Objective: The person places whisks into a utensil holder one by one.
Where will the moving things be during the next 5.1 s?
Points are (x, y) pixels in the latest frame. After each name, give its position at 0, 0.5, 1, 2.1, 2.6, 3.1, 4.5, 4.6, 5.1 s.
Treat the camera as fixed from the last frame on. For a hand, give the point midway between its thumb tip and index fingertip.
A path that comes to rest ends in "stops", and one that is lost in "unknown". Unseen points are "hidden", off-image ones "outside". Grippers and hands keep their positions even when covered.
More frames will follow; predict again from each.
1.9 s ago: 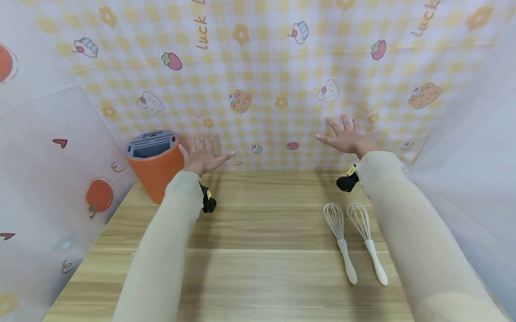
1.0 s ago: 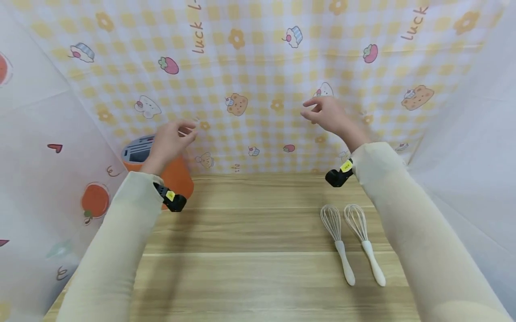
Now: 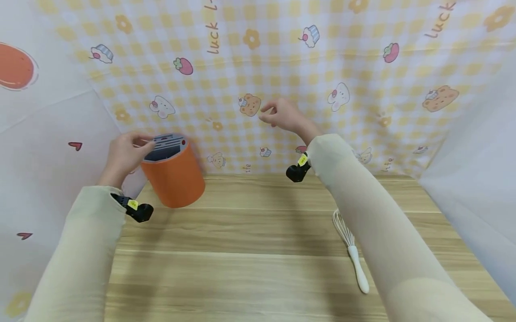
orange utensil holder: (173, 171) (173, 171) (173, 171) (173, 171) (173, 171) (170, 164) (185, 162) (187, 162) (193, 166)
left hand: (149, 139) (121, 149) (102, 157) (118, 156) (127, 156) (135, 157) (150, 156) (152, 156) (159, 157)
right hand: (256, 113) (237, 116) (216, 122) (177, 147) (172, 143) (176, 144) (195, 151) (197, 152) (204, 153)

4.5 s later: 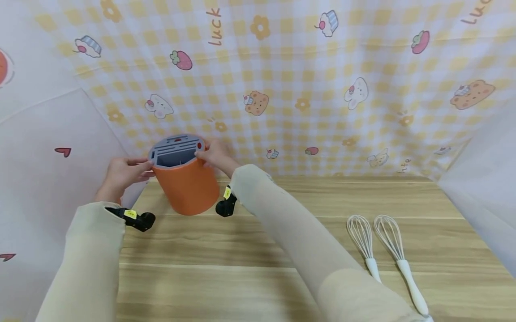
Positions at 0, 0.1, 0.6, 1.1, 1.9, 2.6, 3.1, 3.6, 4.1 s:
orange utensil holder: (185, 174) (187, 174) (193, 177) (200, 178) (213, 181) (219, 184) (227, 188) (238, 191) (250, 196)
left hand: (146, 161) (148, 161) (156, 162) (164, 164) (175, 167) (182, 169) (191, 172) (202, 175) (215, 182)
right hand: (196, 156) (199, 156) (206, 157) (213, 158) (226, 160) (233, 164) (241, 166) (253, 165) (267, 172)

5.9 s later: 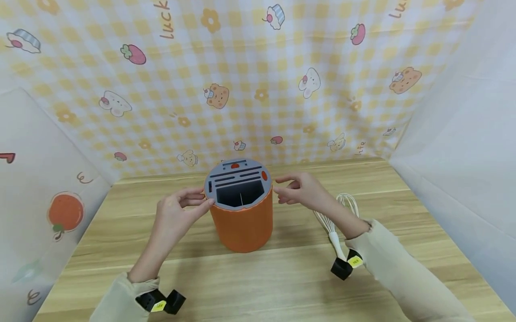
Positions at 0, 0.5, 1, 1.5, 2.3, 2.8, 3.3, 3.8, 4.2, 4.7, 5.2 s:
white whisk: (333, 235) (333, 235) (333, 235) (333, 235) (333, 235) (334, 235) (336, 235) (340, 223) (340, 212) (334, 199) (327, 183)
right hand: (273, 186) (312, 199) (332, 219) (335, 234) (334, 246) (334, 247) (335, 246) (340, 234) (340, 222) (335, 209) (327, 194)

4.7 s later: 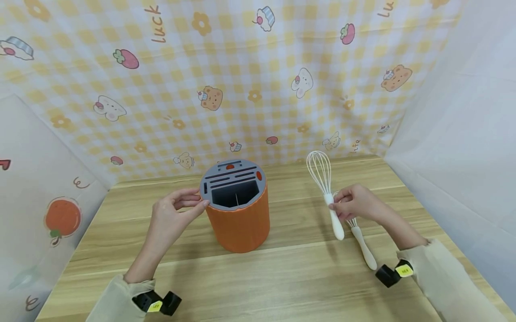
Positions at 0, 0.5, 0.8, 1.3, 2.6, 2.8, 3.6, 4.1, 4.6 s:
white whisk: (328, 197) (320, 182) (314, 173) (299, 160) (268, 133) (261, 134) (229, 146) (218, 161) (215, 178)
right hand: (330, 207) (322, 192) (315, 184) (299, 172) (267, 146) (259, 147) (229, 159) (220, 171) (216, 187)

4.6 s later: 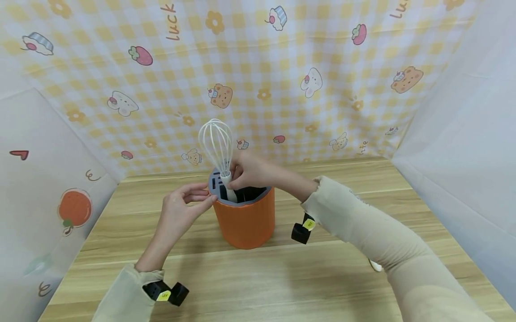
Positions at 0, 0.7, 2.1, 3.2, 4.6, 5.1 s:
white whisk: (225, 174) (223, 187) (233, 193) stops
right hand: (225, 183) (227, 196) (243, 181) (291, 173) (351, 202) (363, 214)

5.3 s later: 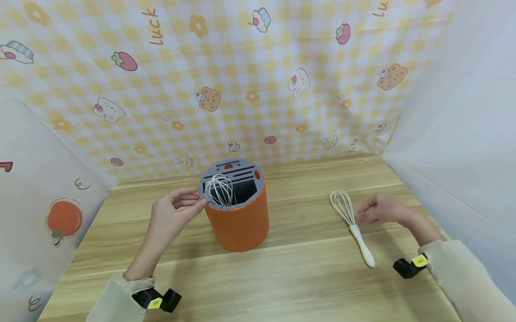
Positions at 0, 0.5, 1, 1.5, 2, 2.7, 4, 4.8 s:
white whisk: (354, 228) (354, 228) (353, 227) (353, 227) (354, 223) (353, 207) (329, 176) (313, 157)
right hand: (357, 219) (360, 232) (355, 234) (354, 235) (355, 230) (354, 214) (330, 181) (313, 162)

